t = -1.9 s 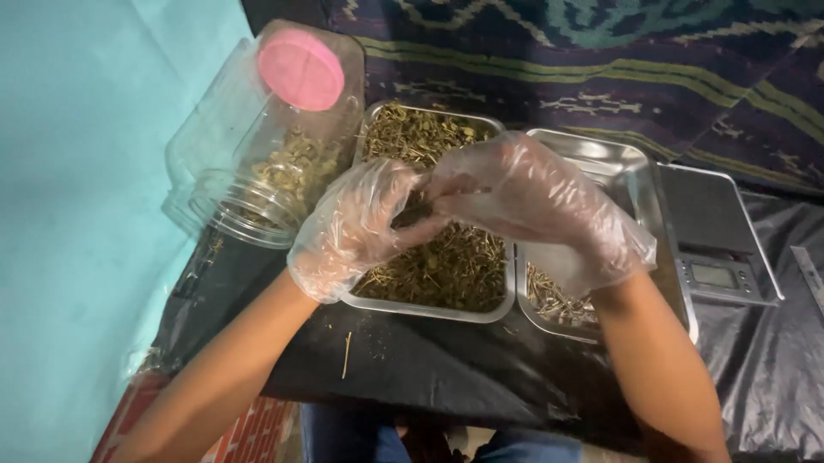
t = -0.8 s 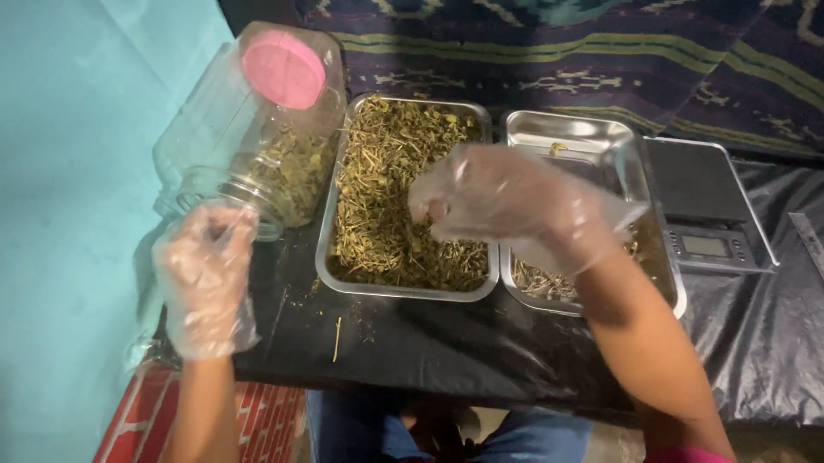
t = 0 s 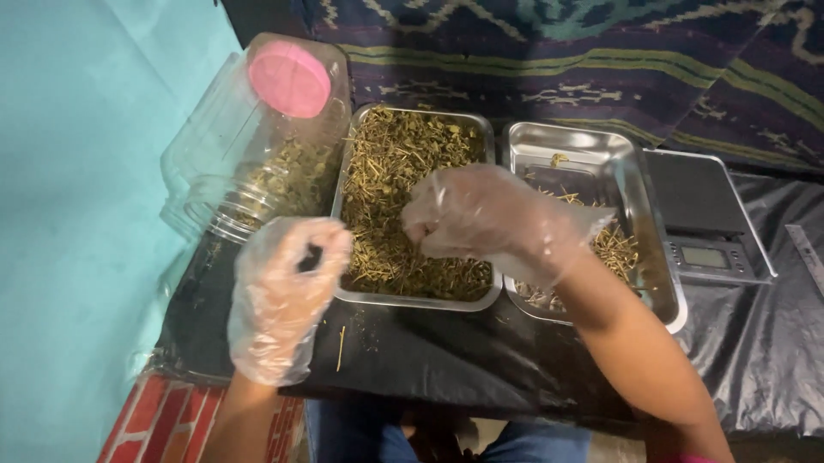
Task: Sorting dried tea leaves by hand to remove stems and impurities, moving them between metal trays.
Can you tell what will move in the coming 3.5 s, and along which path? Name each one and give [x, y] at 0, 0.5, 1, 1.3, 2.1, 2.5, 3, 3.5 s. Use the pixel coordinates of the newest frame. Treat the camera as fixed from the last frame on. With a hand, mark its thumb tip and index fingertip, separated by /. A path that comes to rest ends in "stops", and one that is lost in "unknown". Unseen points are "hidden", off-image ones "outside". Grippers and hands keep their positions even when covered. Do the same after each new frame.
small dried tea leaf sprig: [417, 240] [419, 214] [285, 236] hidden hidden hidden hidden hidden
left hand: [352, 233]/[340, 235] [417, 230]/[410, 210] [278, 244]/[281, 244] [280, 238]/[282, 209] [307, 231]/[302, 224] [373, 279]/[366, 266] [427, 214]/[423, 210] [421, 239]/[423, 228]
right hand: [429, 232]/[413, 237] [411, 213]/[422, 200] [438, 181]/[442, 195] [605, 198]/[460, 157] [436, 190]/[442, 203] [432, 233]/[438, 231] [433, 261]/[444, 238] [419, 246]/[431, 236]

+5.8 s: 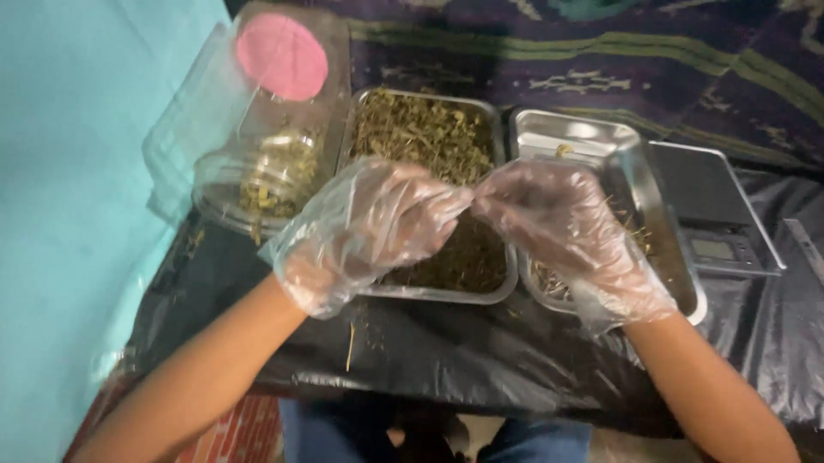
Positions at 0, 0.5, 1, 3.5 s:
left hand: [420, 205]/[442, 195] [425, 207]/[457, 214] [326, 257]/[331, 222] [445, 204]/[459, 208]
right hand: [484, 206]/[482, 189] [478, 223]/[472, 237] [517, 202]/[524, 202] [498, 204]/[479, 183]

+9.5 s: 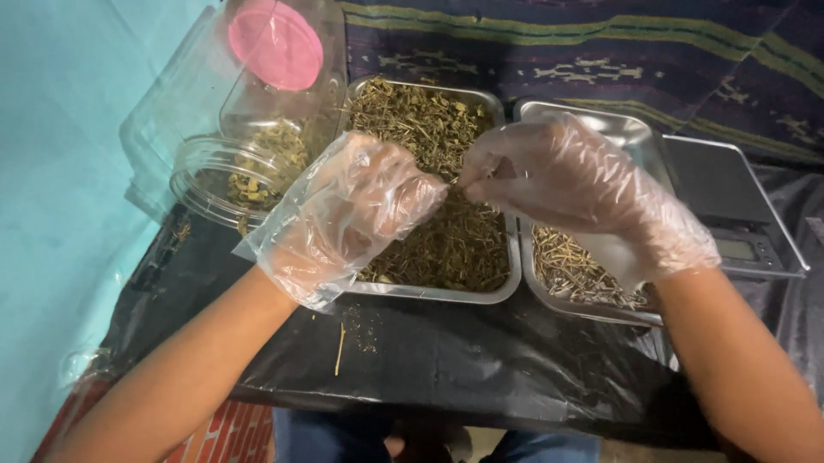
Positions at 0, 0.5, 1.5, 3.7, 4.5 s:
left hand: [410, 183]/[391, 207] [364, 166]/[365, 168] [379, 152]/[379, 169] [411, 178]/[431, 166] [395, 177]/[402, 180]
right hand: [465, 192]/[463, 195] [472, 200]/[474, 211] [471, 197]/[470, 196] [533, 200]/[529, 209] [546, 208]/[541, 211]

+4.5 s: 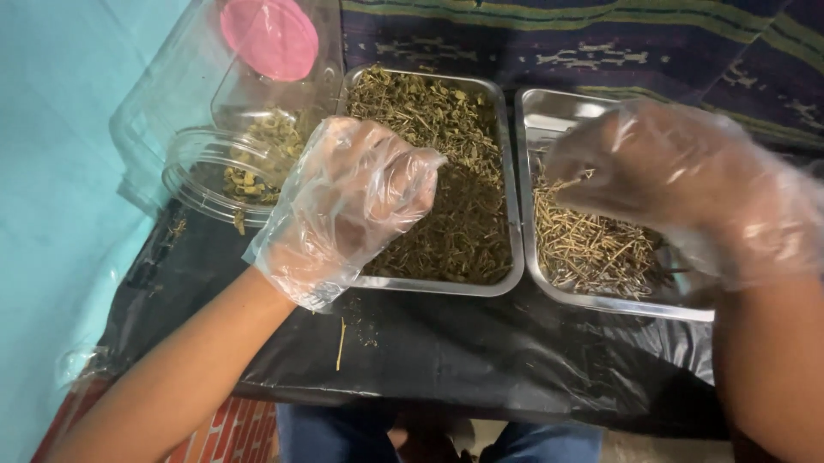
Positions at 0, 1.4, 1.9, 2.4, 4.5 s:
left hand: [394, 167]/[402, 171] [399, 172]/[407, 155] [414, 181]/[419, 179] [356, 208]/[371, 162] [362, 171]/[392, 134]
right hand: [549, 198]/[543, 201] [508, 215]/[514, 214] [549, 180]/[548, 171] [473, 182]/[469, 180] [453, 201]/[452, 213]

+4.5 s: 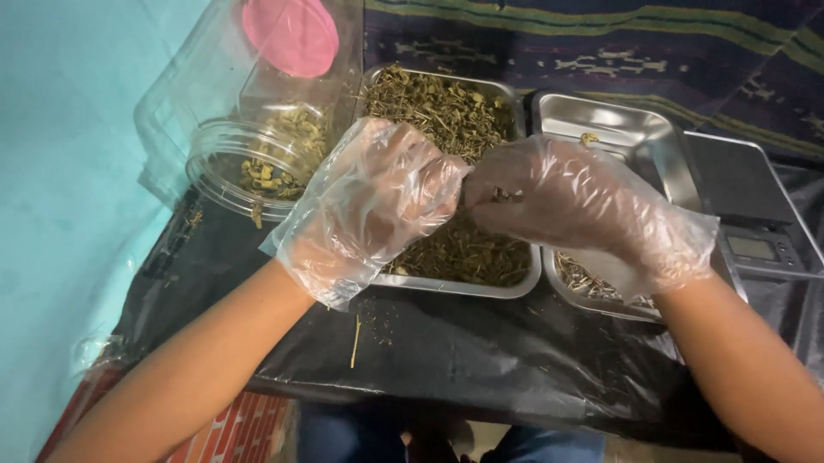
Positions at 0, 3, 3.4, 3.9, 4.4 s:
left hand: [380, 169]/[411, 133] [378, 158]/[405, 133] [389, 163]/[410, 134] [438, 201]/[446, 171] [445, 209]/[461, 179]
right hand: [471, 202]/[469, 214] [503, 196]/[489, 184] [466, 196]/[470, 190] [500, 173]/[495, 173] [470, 227]/[466, 215]

